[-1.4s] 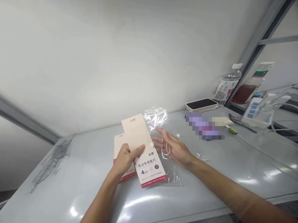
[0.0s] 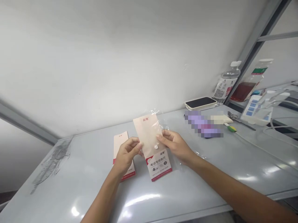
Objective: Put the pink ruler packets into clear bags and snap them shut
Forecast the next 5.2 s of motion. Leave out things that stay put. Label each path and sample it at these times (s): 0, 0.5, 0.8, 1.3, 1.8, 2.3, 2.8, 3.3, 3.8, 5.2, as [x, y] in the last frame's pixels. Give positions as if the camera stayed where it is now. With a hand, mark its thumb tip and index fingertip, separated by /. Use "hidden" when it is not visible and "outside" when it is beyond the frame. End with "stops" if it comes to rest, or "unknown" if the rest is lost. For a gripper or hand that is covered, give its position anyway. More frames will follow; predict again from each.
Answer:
pink ruler packet: [152, 147] [152, 152] [149, 154] [154, 151] [153, 150] [153, 152] [153, 154] [152, 148] stops
pink ruler packet: [122, 155] [122, 155] [122, 155] [122, 155] [122, 155] [122, 155] [122, 155] [122, 155] [120, 158] [116, 152]
clear snap bag: [159, 144] [158, 151] [151, 154] [154, 151] [154, 149] [154, 151] [154, 154] [153, 148] stops
left hand: [141, 144]/[143, 143] [141, 142]/[141, 143] [139, 143]/[139, 144] [144, 145]/[142, 138] [147, 147]/[150, 152] [146, 147]/[152, 150] [148, 147]/[150, 154] [133, 143]/[124, 149] [128, 152]/[114, 153] [122, 143]/[111, 140]
right hand: [159, 135]/[156, 138] [153, 146]/[149, 140] [150, 153]/[146, 145] [150, 149]/[147, 150] [151, 148]/[148, 151] [151, 149]/[147, 150] [151, 149]/[147, 152] [154, 146]/[155, 144] [172, 136]/[183, 133] [178, 127]/[187, 129]

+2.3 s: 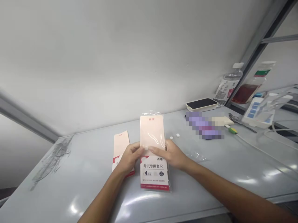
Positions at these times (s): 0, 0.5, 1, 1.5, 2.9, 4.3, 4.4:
pink ruler packet: [122, 154] [122, 154] [122, 154] [120, 158] [116, 151] [121, 139] [126, 137]
clear snap bag: [191, 144] [191, 144] [191, 144] [188, 144] [187, 141] [155, 152] [156, 150]
left hand: [146, 147]/[152, 149] [148, 147]/[150, 154] [133, 142]/[123, 149] [128, 151]/[113, 152] [122, 142]/[111, 139] [130, 139]/[120, 135] [137, 140]/[124, 134]
right hand: [151, 149]/[147, 150] [151, 149]/[147, 152] [154, 146]/[155, 144] [172, 136]/[183, 133] [179, 128]/[188, 130] [149, 152]/[146, 143] [150, 149]/[148, 143]

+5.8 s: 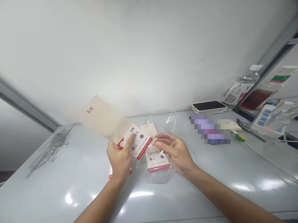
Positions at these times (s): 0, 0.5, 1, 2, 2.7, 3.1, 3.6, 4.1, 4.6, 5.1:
pink ruler packet: [117, 129] [140, 136] [151, 143] [148, 153] [149, 163] [151, 166] [151, 169] [150, 167] [157, 157] [151, 153]
clear snap bag: [162, 148] [159, 147] [163, 145] [160, 151] [160, 160] [162, 163] [161, 165] [159, 165] [162, 155] [152, 152]
left hand: [133, 136]/[125, 133] [149, 143]/[145, 137] [150, 145]/[155, 144] [142, 138]/[148, 137] [145, 143]/[150, 138] [145, 145]/[151, 143] [144, 148]/[151, 143] [149, 146]/[152, 145] [150, 146]/[151, 155] [142, 141]/[134, 149]
right hand: [157, 144]/[159, 139] [156, 144]/[157, 139] [160, 141]/[160, 133] [155, 147]/[155, 130] [160, 137]/[155, 133] [159, 139]/[155, 134] [159, 140]/[155, 134] [155, 143]/[152, 136] [161, 138]/[158, 133] [156, 144]/[152, 138]

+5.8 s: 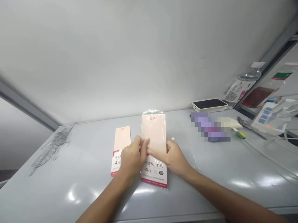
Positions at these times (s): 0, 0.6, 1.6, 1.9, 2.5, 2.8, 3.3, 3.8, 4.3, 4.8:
pink ruler packet: [154, 149] [162, 147] [158, 154] [149, 146] [149, 148] stops
pink ruler packet: [121, 150] [121, 150] [121, 150] [121, 150] [121, 150] [121, 150] [122, 152] [122, 147] [118, 138] [158, 166]
clear snap bag: [154, 149] [162, 147] [158, 153] [149, 146] [149, 148] stops
clear snap bag: hidden hidden hidden hidden [182, 146] [182, 146] [184, 146] [185, 145] [180, 143] [167, 146]
left hand: [147, 143]/[143, 150] [151, 141]/[149, 143] [153, 145]/[150, 157] [146, 138]/[142, 149] [146, 145]/[140, 147] [133, 139]/[124, 138] [132, 144]/[117, 144] [125, 137]/[116, 133] [117, 127]/[113, 124] [156, 146]/[159, 139]
right hand: [151, 150]/[150, 145] [156, 145]/[154, 138] [156, 147]/[154, 146] [155, 144]/[152, 142] [153, 150]/[156, 149] [165, 138]/[168, 135] [169, 140]/[182, 138] [173, 145]/[185, 139] [171, 133]/[175, 137] [157, 146]/[155, 143]

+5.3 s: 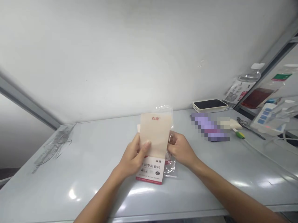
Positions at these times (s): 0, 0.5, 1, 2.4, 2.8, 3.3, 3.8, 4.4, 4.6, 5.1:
pink ruler packet: [153, 148] [157, 157] [158, 159] [142, 139] [124, 129] [113, 125] [137, 136] [147, 150] [147, 153] [148, 159]
clear snap bag: [166, 142] [166, 144] [165, 146] [166, 136] [165, 138] [167, 136] [163, 138] [160, 143] [159, 145] [159, 150]
left hand: [149, 142]/[152, 140] [148, 151]/[149, 153] [150, 153]/[157, 149] [138, 134]/[137, 133] [120, 130]/[117, 128] [111, 130]/[105, 127] [131, 134]/[128, 136] [137, 134]/[143, 134] [133, 132]/[140, 130] [137, 135]/[141, 133]
right hand: [161, 144]/[157, 139] [168, 150]/[169, 152] [164, 151]/[165, 152] [164, 133]/[158, 130] [163, 135]/[155, 130] [163, 135]/[157, 129] [160, 138]/[154, 128] [156, 146]/[153, 137] [155, 148]/[150, 137] [156, 149]/[153, 128]

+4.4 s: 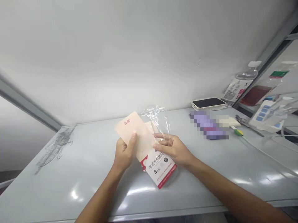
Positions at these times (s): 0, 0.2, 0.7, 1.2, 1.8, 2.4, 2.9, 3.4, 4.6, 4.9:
pink ruler packet: [146, 149] [146, 152] [148, 157] [151, 167] [154, 172] [155, 173] [158, 154] [157, 147] [158, 146] [160, 146]
clear snap bag: [159, 142] [158, 144] [158, 149] [164, 159] [169, 164] [169, 165] [168, 153] [163, 146] [159, 146] [160, 144]
left hand: [136, 134]/[142, 134] [133, 131]/[139, 130] [137, 135]/[141, 132] [143, 140]/[147, 138] [146, 144]/[152, 140] [150, 143]/[153, 142] [156, 147]/[159, 153] [148, 138]/[152, 147] [150, 140]/[148, 145] [152, 143]/[145, 139]
right hand: [156, 145]/[152, 136] [155, 147]/[150, 137] [155, 148]/[153, 127] [158, 141]/[151, 138] [156, 138]/[151, 136] [155, 143]/[149, 139] [165, 132]/[159, 130] [159, 139]/[155, 138] [153, 146]/[151, 146] [155, 143]/[152, 143]

